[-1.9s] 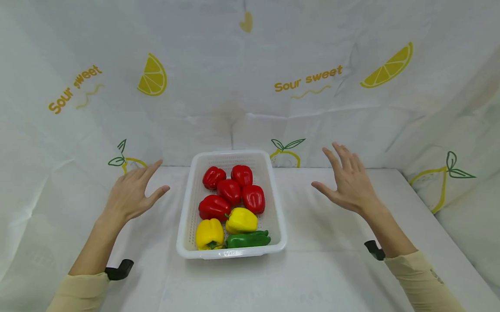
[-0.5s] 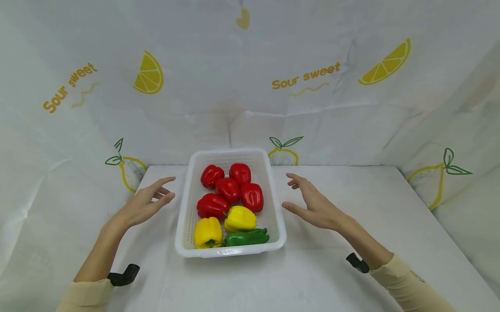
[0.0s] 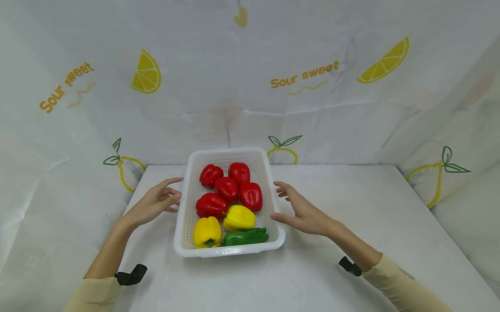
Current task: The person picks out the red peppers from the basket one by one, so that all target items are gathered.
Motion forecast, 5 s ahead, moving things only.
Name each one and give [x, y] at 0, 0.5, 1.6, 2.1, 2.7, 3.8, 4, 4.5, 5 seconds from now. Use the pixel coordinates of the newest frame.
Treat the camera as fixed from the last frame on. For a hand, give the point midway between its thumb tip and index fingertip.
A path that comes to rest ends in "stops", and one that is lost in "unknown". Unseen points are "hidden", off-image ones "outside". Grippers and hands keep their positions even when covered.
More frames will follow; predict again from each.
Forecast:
white plastic basket: [229, 202] [229, 201] [241, 203] stops
left hand: [187, 190] [191, 190] [198, 205] [200, 203] [199, 199] stops
right hand: [278, 201] [278, 202] [289, 188] [290, 187] [286, 183] [240, 160] [232, 161] [216, 164] [210, 169]

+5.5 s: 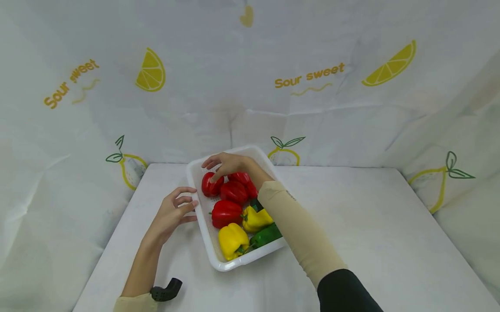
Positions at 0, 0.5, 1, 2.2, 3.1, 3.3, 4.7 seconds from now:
red bell pepper: [212, 185] [212, 184] [212, 184] [210, 181] [218, 164] [220, 161] [258, 140]
right hand: [211, 176] [212, 181] [212, 184] [211, 180] [220, 162] [222, 158] [264, 139]

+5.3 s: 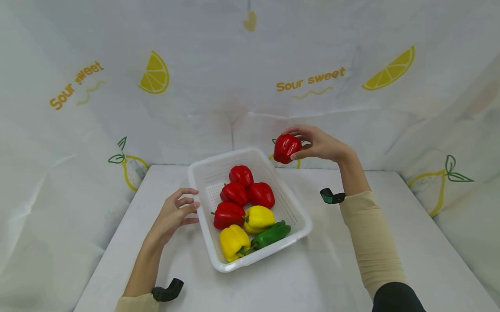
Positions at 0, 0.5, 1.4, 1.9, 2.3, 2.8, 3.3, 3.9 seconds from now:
red bell pepper: [287, 148] [303, 161] [311, 179] [311, 179] [310, 178] stops
right hand: [292, 147] [309, 160] [316, 176] [316, 177] [315, 175] [316, 174] [317, 172] [317, 169]

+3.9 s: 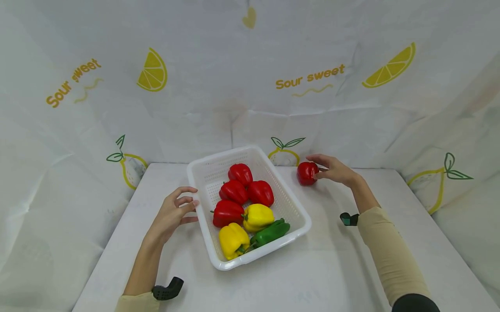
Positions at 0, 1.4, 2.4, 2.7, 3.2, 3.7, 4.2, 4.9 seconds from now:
right hand: [317, 168] [286, 145] [251, 154] [246, 159] [243, 168] [243, 173] stops

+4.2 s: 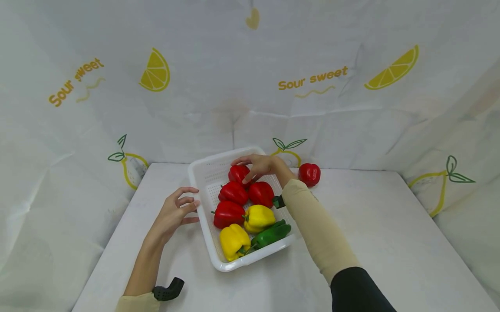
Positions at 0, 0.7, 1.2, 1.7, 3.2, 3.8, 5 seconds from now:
red bell pepper: [241, 175] [240, 174] [240, 173] [238, 165] [252, 151] [282, 155] [328, 166]
right hand: [242, 175] [243, 176] [242, 171] [241, 164] [259, 147] [290, 151] [336, 163]

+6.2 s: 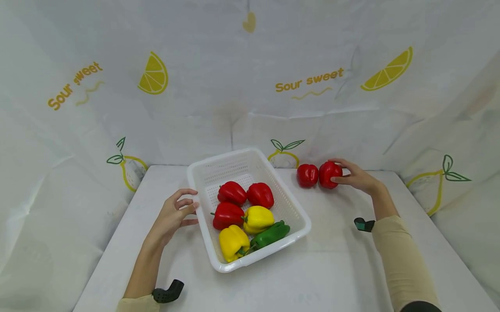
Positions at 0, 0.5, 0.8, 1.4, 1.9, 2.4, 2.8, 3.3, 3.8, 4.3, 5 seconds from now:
right hand: [337, 170] [335, 170] [334, 170] [336, 170] [335, 169] [338, 165] [339, 160] [333, 156] [324, 153] [311, 148] [275, 147]

